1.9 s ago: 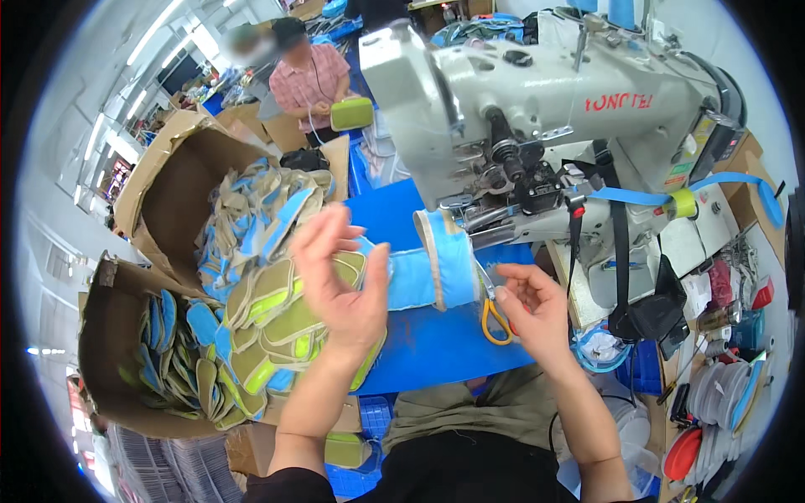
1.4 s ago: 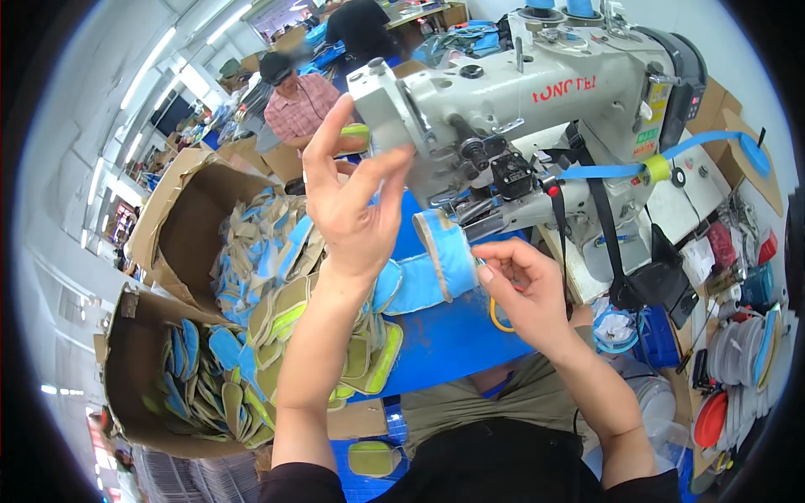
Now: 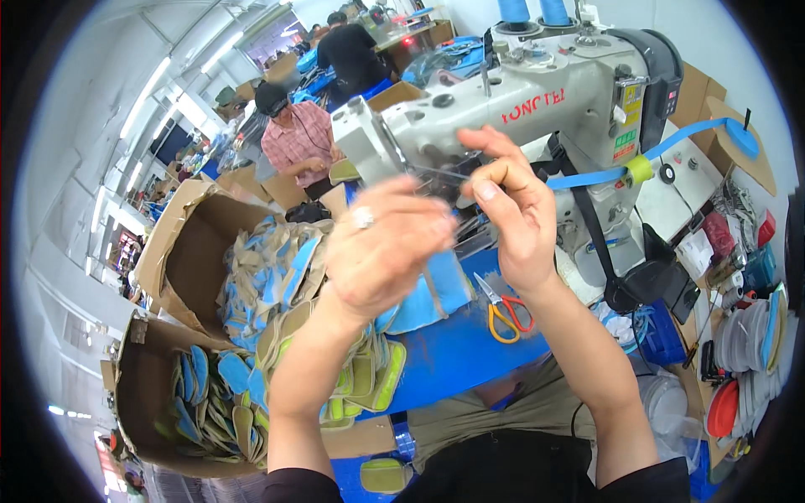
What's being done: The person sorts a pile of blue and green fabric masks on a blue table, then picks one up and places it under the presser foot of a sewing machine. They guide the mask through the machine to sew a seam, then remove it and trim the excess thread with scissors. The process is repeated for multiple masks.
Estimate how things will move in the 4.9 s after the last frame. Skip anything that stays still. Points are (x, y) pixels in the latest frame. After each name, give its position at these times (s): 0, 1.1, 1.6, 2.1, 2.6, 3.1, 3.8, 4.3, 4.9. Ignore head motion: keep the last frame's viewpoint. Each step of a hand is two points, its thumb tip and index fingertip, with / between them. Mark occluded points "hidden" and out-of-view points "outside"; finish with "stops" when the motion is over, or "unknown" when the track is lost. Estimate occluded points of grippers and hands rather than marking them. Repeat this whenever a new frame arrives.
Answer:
thin sewing thread: (444, 175) (427, 309) (445, 183) (449, 192) (420, 256) (411, 212) (430, 207) stops
left hand: (444, 232)/(446, 225) (483, 414)/(490, 413) (418, 348)/(421, 341) (446, 296)/(457, 293) (492, 376)/(495, 376) (475, 418)/(482, 410) (409, 187)/(418, 189) (412, 181)/(412, 178) (407, 201)/(399, 208)
right hand: (480, 194)/(472, 193) (439, 312)/(420, 298) (455, 198)/(455, 192) (459, 201)/(465, 193) (438, 264)/(431, 248) (426, 219)/(409, 220) (442, 225)/(426, 224) (399, 259)/(392, 264) (451, 219)/(446, 218)

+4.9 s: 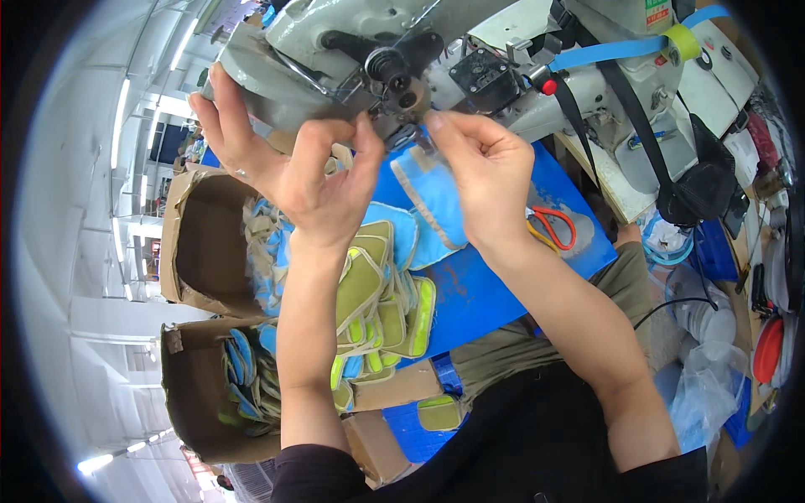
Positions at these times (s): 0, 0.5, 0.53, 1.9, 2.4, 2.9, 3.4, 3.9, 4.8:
scissors with red and yellow handles: (543, 226) (543, 226) (543, 226) (498, 314) (487, 302) (505, 279) (519, 261) (529, 247) (529, 247)
thin sewing thread: (400, 118) hidden hidden (421, 235) (415, 239) (411, 206) (408, 175) (406, 147) (418, 131)
left hand: (361, 116)/(347, 131) (389, 164)/(387, 167) (406, 188)/(406, 188) (401, 238)/(406, 230) (413, 250)/(410, 243) (400, 344)/(395, 334) (350, 325)/(373, 318) (418, 171)/(413, 167) (436, 160)/(429, 150)
right hand: (435, 123)/(431, 124) (416, 217)/(421, 217) (431, 227)/(436, 226) (538, 295)/(465, 309) (487, 314)/(458, 304) (556, 273)/(546, 243) (511, 83)/(531, 6) (500, 44)/(471, 8) unknown

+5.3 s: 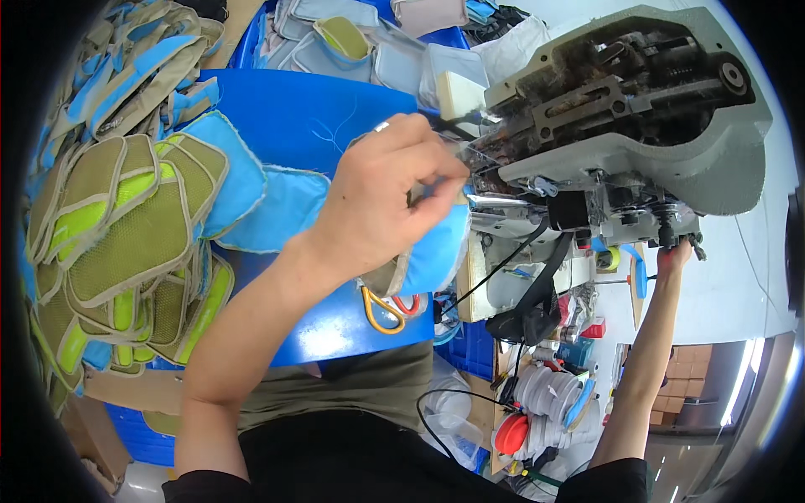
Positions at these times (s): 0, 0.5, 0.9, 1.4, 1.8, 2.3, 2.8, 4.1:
blue and olive fabric piece with beige trim: (433, 249) (433, 249) (433, 249) (433, 249) (433, 249) (433, 249) (433, 249) (393, 209)
left hand: (451, 182)/(451, 177) (443, 178)/(452, 169) (443, 175)/(452, 166) (444, 176)/(450, 172) (440, 162)/(448, 155) (435, 183)/(461, 168) (459, 265)/(462, 265) (398, 116)/(411, 146)
right hand: (687, 226)/(683, 215) (686, 226)/(682, 218) (685, 224)/(681, 216) (682, 236)/(682, 235) (469, 191)/(480, 170) (469, 206)/(472, 207) (679, 283)/(685, 276) (651, 265)/(660, 257)

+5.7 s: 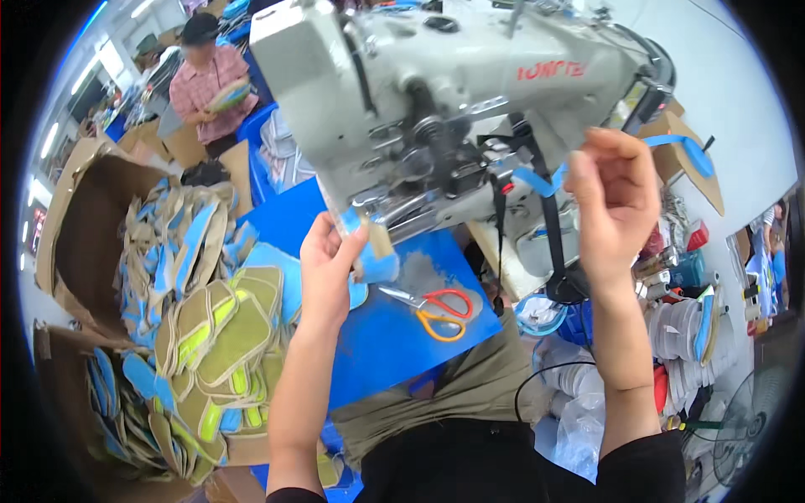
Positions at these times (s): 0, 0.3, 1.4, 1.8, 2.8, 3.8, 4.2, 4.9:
left hand: (365, 227)/(357, 210) (373, 239)/(364, 225) (346, 219)/(333, 202) (365, 230)/(361, 222) (334, 222)/(348, 220) (363, 251)/(358, 229) (377, 242)/(374, 226) (384, 243)/(372, 221)
right hand: (568, 162)/(588, 136) (469, 169)/(493, 121) (404, 270)/(411, 242) (378, 258)/(383, 243) (377, 263)/(390, 241) (373, 267)/(381, 249) (382, 263)/(385, 244) (391, 262)/(387, 244)

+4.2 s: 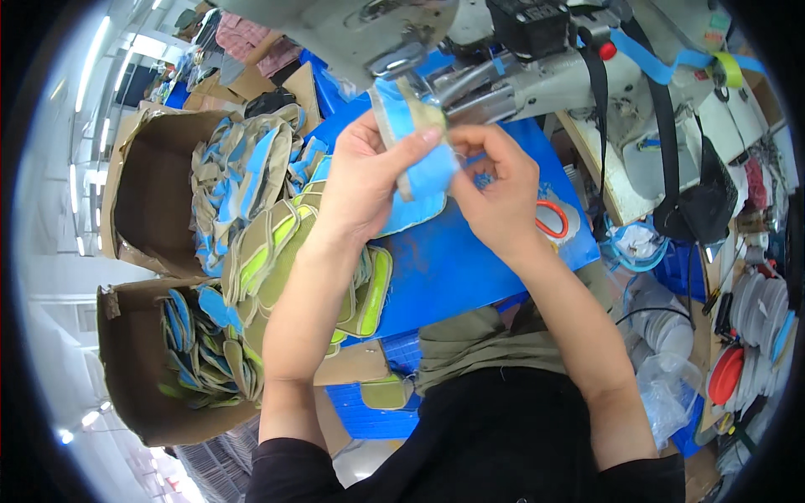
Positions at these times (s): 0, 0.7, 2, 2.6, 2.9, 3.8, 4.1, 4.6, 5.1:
blue and olive fabric piece with beige trim: (414, 141) (427, 154) (427, 157) (428, 169) (429, 170) (423, 169) stops
left hand: (432, 134)/(430, 117) (447, 137)/(431, 113) (455, 130)/(441, 117) (423, 133)/(432, 135) (439, 156)/(446, 152) (410, 175)/(430, 164) (420, 181)/(433, 163) (434, 192)/(446, 176) (431, 193)/(444, 176)
right hand: (448, 164)/(449, 139) (459, 162)/(452, 139) (463, 160)/(451, 132) (464, 193)/(459, 168) (468, 192)/(465, 166) (459, 195)/(447, 187) (449, 171)/(438, 164) (431, 133)/(440, 141) (442, 131)/(446, 126)

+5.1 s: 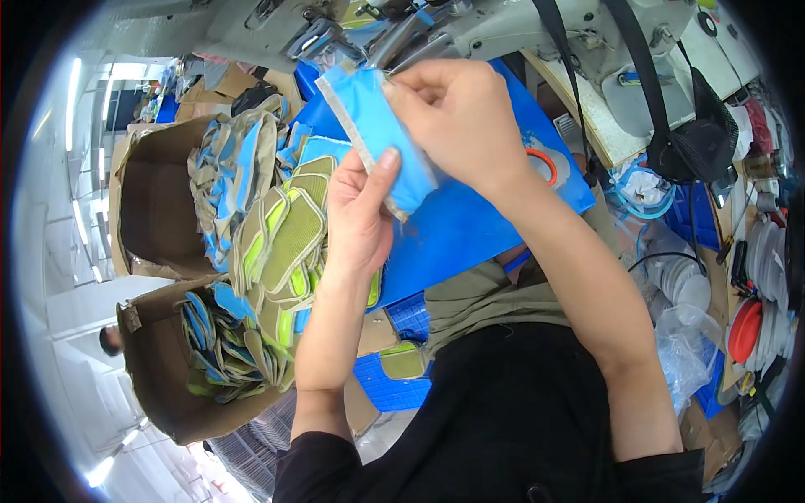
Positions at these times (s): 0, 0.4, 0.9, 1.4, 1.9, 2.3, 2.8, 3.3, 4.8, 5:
blue and olive fabric piece with beige trim: (376, 136) (376, 134) (374, 131) (381, 134) (379, 135) (381, 130) (371, 128) (381, 120) (371, 110) (364, 115)
left hand: (387, 154)/(401, 137) (386, 153)/(401, 139) (405, 173)/(412, 154) (408, 178)/(408, 151) (364, 149)/(377, 133) (353, 101)/(371, 95) (365, 104)/(379, 103) (398, 99)/(398, 96) (383, 92)/(385, 88) (365, 101)/(373, 101)
right hand: (386, 93)/(395, 88) (375, 98)/(390, 94) (404, 141)/(405, 135) (416, 171)/(407, 161) (407, 164)/(421, 170) (423, 115)/(433, 95) (409, 141)/(408, 134) (426, 148)/(425, 136) (407, 108)/(403, 92) (400, 112)/(400, 94)

